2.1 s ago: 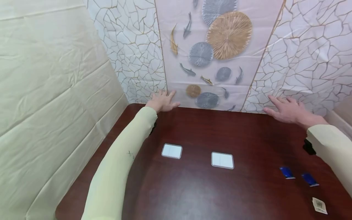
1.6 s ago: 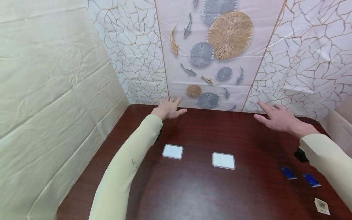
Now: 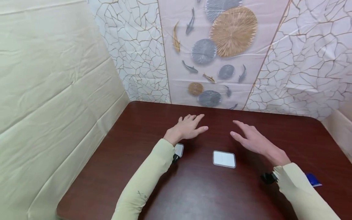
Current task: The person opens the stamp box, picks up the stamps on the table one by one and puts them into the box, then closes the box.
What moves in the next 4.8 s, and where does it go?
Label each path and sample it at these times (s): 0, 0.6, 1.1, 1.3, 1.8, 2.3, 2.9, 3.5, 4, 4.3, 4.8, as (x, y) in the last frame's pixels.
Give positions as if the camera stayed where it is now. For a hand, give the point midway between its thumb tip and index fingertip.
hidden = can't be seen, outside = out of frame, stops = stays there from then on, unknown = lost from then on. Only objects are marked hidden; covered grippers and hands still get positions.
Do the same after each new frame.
left hand: (208, 121) (213, 130) (217, 138) (219, 141) (220, 147) (220, 154) (219, 158) stops
right hand: (235, 127) (233, 137) (231, 144) (230, 147) (229, 152) (228, 156) stops

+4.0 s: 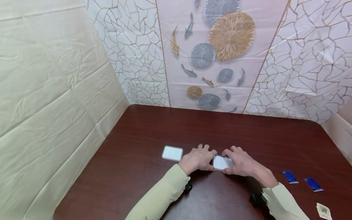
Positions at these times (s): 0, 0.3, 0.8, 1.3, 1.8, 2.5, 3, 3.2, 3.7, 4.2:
clear plastic box lid: (223, 163) (224, 162) (224, 161) (225, 160) (227, 157) (227, 150) (226, 148) stops
right hand: (225, 163) (226, 163) (228, 162) (229, 161) (231, 159) (230, 152) (228, 149) (228, 148) stops

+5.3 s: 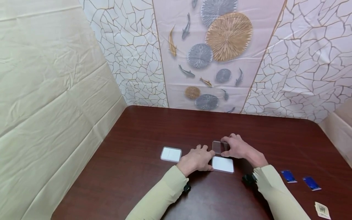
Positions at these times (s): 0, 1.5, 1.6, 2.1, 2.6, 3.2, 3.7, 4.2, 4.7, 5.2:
left hand: (216, 162) (209, 156) (208, 156) (201, 153) (189, 148) (175, 149) (171, 153) stops
right hand: (224, 147) (216, 147) (214, 148) (208, 148) (199, 148) (189, 150) (183, 152) (179, 155) (177, 156) (177, 157)

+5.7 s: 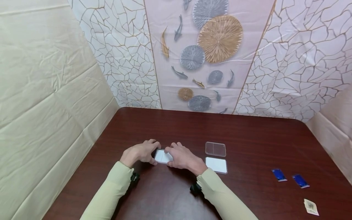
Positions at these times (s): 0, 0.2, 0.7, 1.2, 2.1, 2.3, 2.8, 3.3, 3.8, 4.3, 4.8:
clear plastic box lid: (164, 156) (164, 157) (164, 156) (168, 152) (170, 147) stops
right hand: (170, 158) (171, 158) (171, 157) (175, 155) (177, 149) (177, 148) (177, 147) stops

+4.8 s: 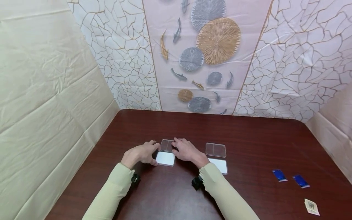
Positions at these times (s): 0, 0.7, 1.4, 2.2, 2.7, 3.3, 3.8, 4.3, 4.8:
right hand: (175, 146) (182, 146) (200, 145) (216, 148) (230, 151) (247, 156) (260, 161) (272, 165) (278, 169)

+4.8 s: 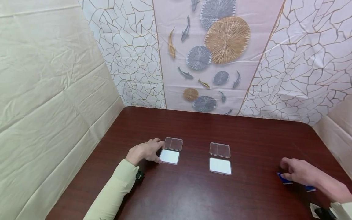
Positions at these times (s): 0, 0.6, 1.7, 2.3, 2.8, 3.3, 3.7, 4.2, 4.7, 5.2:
blue stamp: (285, 178) (284, 177) (285, 176) (285, 176) (286, 176) (285, 176) (279, 175) (266, 168) (254, 160) (246, 156)
right hand: (283, 171) (285, 174) (284, 172) (284, 173) (285, 175) (283, 175) (278, 172) (265, 166) (255, 159) (246, 154)

